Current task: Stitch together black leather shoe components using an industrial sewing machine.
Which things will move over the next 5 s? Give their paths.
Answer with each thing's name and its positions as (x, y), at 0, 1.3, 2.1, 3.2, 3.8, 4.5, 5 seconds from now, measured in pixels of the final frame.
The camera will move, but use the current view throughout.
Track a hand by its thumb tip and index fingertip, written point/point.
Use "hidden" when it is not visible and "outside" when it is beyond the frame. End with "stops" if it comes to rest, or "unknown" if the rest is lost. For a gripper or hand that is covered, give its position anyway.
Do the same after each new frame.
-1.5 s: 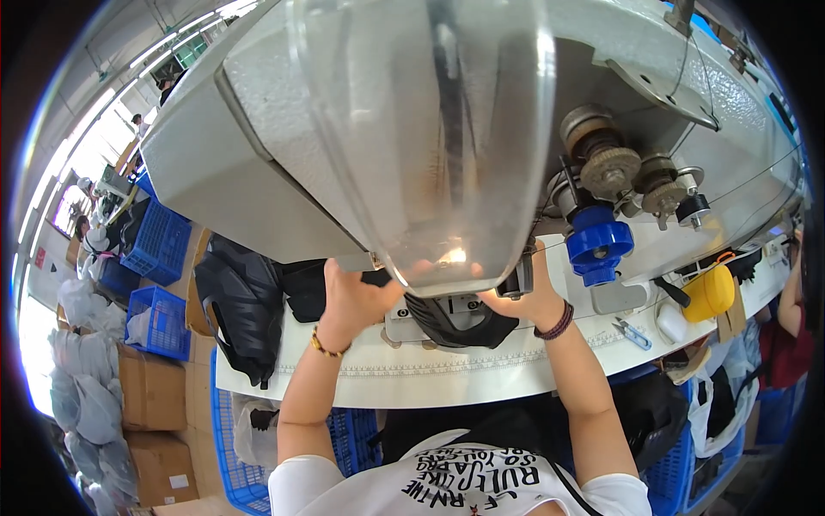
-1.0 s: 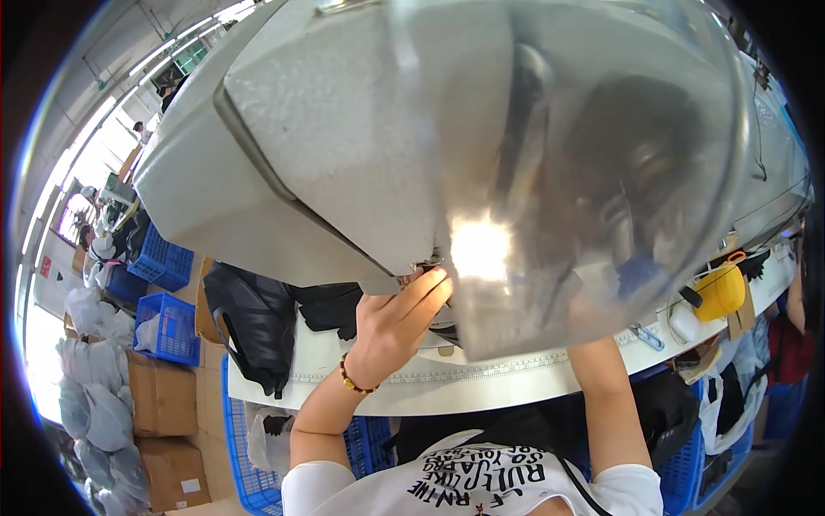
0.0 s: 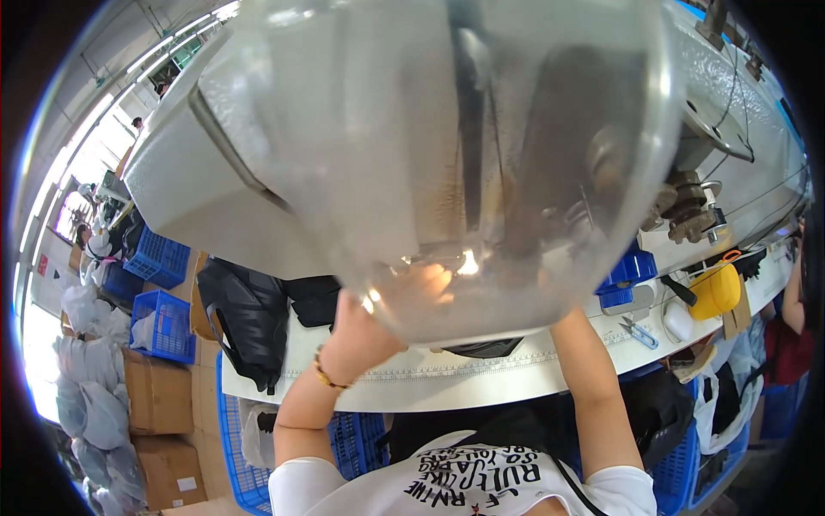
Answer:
black leather shoe upper: (477, 335) (459, 345) (449, 351) (436, 341) (396, 329) hidden hidden
left hand: (413, 297)/(423, 281) (445, 325)/(448, 304) (436, 326)/(442, 310) (427, 316)/(438, 297) (403, 289)/(442, 271) (433, 308)/(436, 291) (444, 317)/(453, 299)
right hand: (476, 253)/(479, 253) (498, 296)/(482, 269) (493, 298)/(476, 279) (490, 285)/(463, 269) (477, 310)/(461, 278) (463, 338)/(457, 332) (481, 318)/(475, 308)

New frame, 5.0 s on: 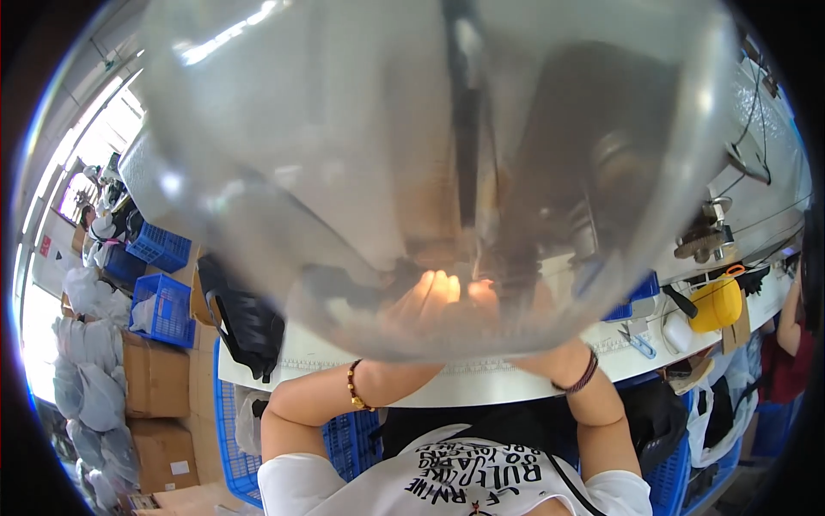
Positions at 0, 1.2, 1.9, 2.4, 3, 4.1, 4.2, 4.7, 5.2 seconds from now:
black leather shoe upper: hidden hidden hidden (465, 313) (452, 312) (451, 298) (433, 282) (445, 294) (416, 280)
left hand: (445, 313)/(455, 296) (428, 290)/(436, 277) (428, 291)/(431, 287) (400, 305)/(415, 267) (418, 296)/(440, 267) (414, 295)/(431, 257) (415, 295)/(419, 246) (448, 327)/(451, 283) (474, 321)/(459, 297)
right hand: (482, 317)/(477, 307) (480, 293)/(466, 272) (489, 303)/(465, 274) (489, 301)/(478, 275) (476, 304)/(469, 283) (486, 308)/(469, 278) (472, 327)/(456, 296) (504, 274)/(483, 252) (509, 266)/(488, 236)

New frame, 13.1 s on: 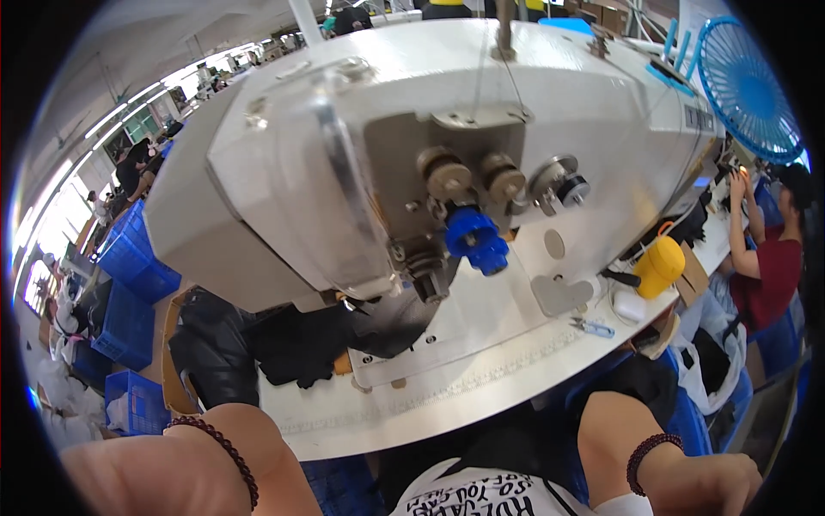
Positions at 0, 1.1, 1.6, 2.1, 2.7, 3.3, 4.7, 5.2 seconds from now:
black leather shoe upper: (393, 325) (393, 325) (393, 325) (393, 325) (391, 318) (416, 315) (418, 316) (367, 315)

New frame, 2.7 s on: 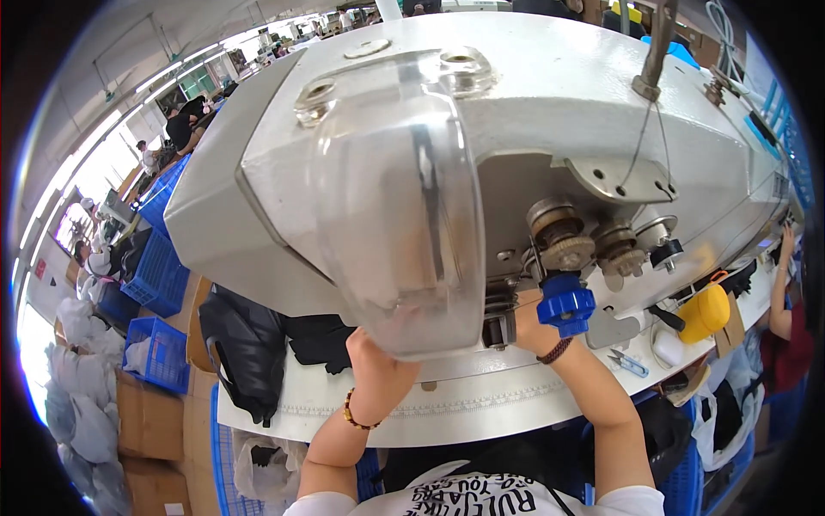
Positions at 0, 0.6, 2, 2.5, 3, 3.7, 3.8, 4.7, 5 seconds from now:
black leather shoe upper: (438, 329) (464, 330) (466, 331) (414, 322) (433, 328) (462, 337) (466, 351) (460, 363) (463, 358)
left hand: (416, 329)/(417, 317) (436, 371)/(433, 375) (431, 360)/(439, 339) (450, 351)/(449, 325) (435, 357)/(446, 325) (443, 354)/(448, 333) (442, 355)/(449, 331) (426, 358)/(443, 332) (422, 365)/(433, 346)
right hand: (481, 321)/(470, 302) (485, 332)/(475, 315) (488, 335)/(490, 326) (488, 357)/(474, 347) (478, 367)/(465, 354) (498, 381)/(492, 359) (494, 398)/(487, 376) (478, 354)/(475, 342) (479, 358)/(474, 339)

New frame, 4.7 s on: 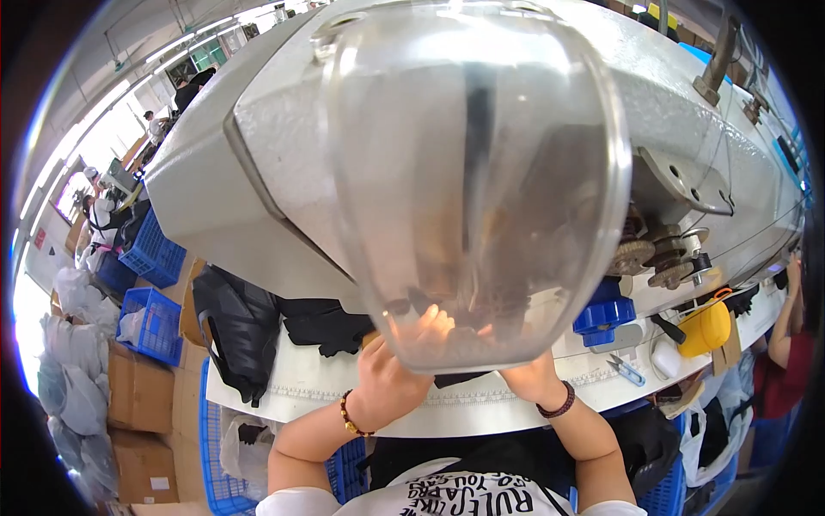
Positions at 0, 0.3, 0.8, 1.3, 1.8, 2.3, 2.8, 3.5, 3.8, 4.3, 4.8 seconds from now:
black leather shoe upper: (462, 357) (465, 352) (450, 336) (454, 335) (454, 344) (455, 344) (450, 340) (456, 342) (457, 337) (463, 319) (446, 315)
left hand: (425, 349)/(446, 324) (421, 356)/(435, 338) (414, 344)/(430, 329) (413, 350)/(426, 349) (419, 357)/(427, 349) (421, 358)/(425, 352) (411, 345)/(426, 339) (403, 326)/(418, 315) (414, 316)/(414, 312) (408, 325)/(418, 313) (417, 328)/(418, 319)
right hand: (480, 350)/(478, 336) (480, 353)/(476, 333) (476, 352)/(480, 329) (481, 356)/(484, 340) (485, 352)/(487, 338) (485, 356)/(489, 337) (486, 337)/(488, 313) (482, 320)/(485, 302) (490, 312)/(493, 298) (482, 347)/(466, 332) (479, 343)/(473, 323)

